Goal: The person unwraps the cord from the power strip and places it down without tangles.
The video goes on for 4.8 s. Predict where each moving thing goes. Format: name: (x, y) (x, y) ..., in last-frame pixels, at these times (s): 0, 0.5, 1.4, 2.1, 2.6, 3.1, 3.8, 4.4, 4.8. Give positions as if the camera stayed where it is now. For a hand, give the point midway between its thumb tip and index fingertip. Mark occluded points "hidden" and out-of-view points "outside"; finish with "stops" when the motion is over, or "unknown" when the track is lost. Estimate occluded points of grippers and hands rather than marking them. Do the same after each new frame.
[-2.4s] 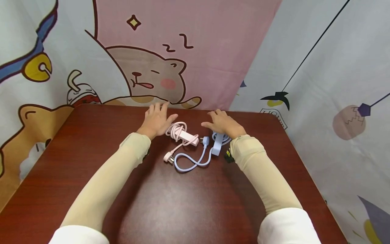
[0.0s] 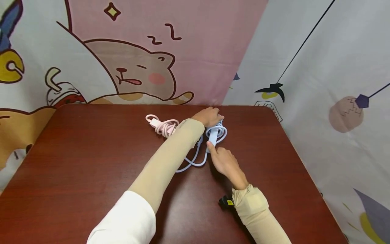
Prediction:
light blue power strip with cord: (214, 135) (213, 134) (217, 127) (210, 114) (189, 108) (178, 100) (175, 100) (172, 101) (172, 100)
left hand: (226, 114) (225, 116) (220, 107) (202, 91) (171, 92) (158, 92) (156, 94) stops
right hand: (216, 148) (213, 149) (220, 142) (222, 128) (211, 116) (204, 99) (207, 102) (208, 110) (205, 114)

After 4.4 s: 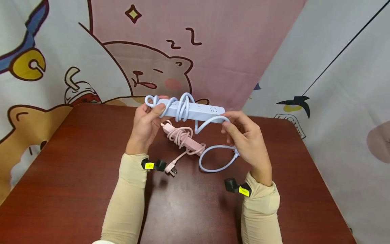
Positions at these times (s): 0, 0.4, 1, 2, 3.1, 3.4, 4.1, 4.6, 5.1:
light blue power strip with cord: (190, 110) (189, 109) (186, 106) (186, 110) (189, 118) (188, 118) (183, 113) (180, 109) (177, 105)
left hand: (171, 101) (170, 100) (166, 98) (165, 99) (171, 104) (169, 104) (165, 101) (162, 98) (158, 96)
right hand: (227, 121) (223, 126) (221, 131) (228, 124) (238, 115) (241, 114) (242, 115) (244, 116) (240, 119)

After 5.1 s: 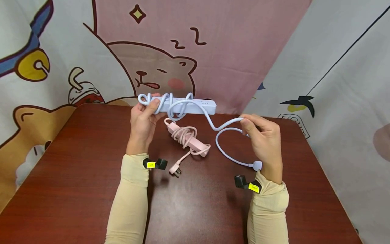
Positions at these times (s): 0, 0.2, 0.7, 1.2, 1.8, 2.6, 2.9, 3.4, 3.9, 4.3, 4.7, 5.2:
light blue power strip with cord: (182, 106) (182, 105) (180, 103) (178, 102) (178, 102) (180, 106) (182, 108) (185, 111) (190, 119) (191, 123) (190, 122) (187, 119)
left hand: (163, 96) (162, 96) (160, 95) (157, 95) (157, 95) (159, 96) (162, 97) (165, 99) (173, 105) (174, 107) (174, 108) (170, 106)
right hand: (245, 120) (244, 120) (237, 127) (230, 134) (236, 132) (246, 138) (244, 141) (242, 119) (226, 116) (217, 124) stops

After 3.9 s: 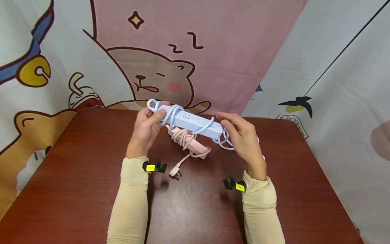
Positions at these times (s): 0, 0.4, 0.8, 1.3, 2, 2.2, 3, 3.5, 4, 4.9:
light blue power strip with cord: (188, 121) (190, 125) (189, 125) (186, 121) (182, 115) (181, 114) (178, 108) (181, 112) (183, 116) (185, 122)
left hand: (172, 108) (173, 110) (172, 110) (169, 109) (166, 106) (164, 104) (158, 100) (159, 101) (161, 101) (165, 103)
right hand: (224, 118) (216, 126) (216, 126) (216, 126) (217, 126) (217, 127) (217, 130) (220, 127) (224, 125) (232, 119)

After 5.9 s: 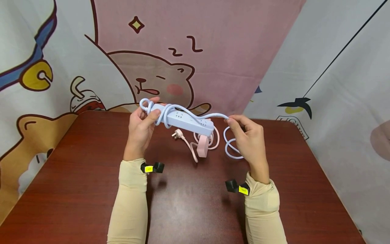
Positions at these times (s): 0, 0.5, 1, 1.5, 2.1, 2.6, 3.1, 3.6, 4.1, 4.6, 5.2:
light blue power strip with cord: (182, 119) (179, 116) (177, 113) (173, 108) (170, 105) (171, 106) (174, 108) (177, 113) (180, 117) stops
pink power strip with wrapped cord: (205, 139) (205, 139) (205, 139) (205, 139) (210, 137) (222, 142) stops
left hand: (163, 104) (161, 103) (159, 102) (154, 100) (150, 98) (150, 98) (152, 99) (155, 100) (159, 102) (163, 105) (162, 105)
right hand: (232, 120) (231, 122) (229, 126) (223, 136) (221, 140) (224, 135) (228, 129) (235, 124) (242, 119) (252, 114) (259, 112)

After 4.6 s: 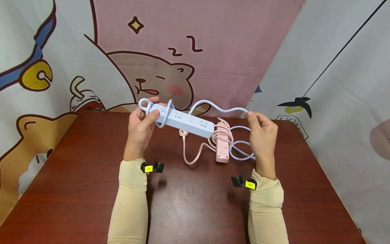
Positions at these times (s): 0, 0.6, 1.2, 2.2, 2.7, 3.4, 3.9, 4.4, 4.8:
light blue power strip with cord: (182, 121) (181, 120) (179, 117) (175, 109) (178, 113) (183, 117) (192, 124) (198, 126) (201, 130)
left hand: (163, 104) (162, 105) (162, 105) (156, 103) (157, 104) (165, 107) (174, 113) (178, 118) (173, 115)
right hand: (252, 113) (259, 112) (260, 116) (239, 130) (231, 135) (221, 134) (217, 129) (224, 128) (227, 132)

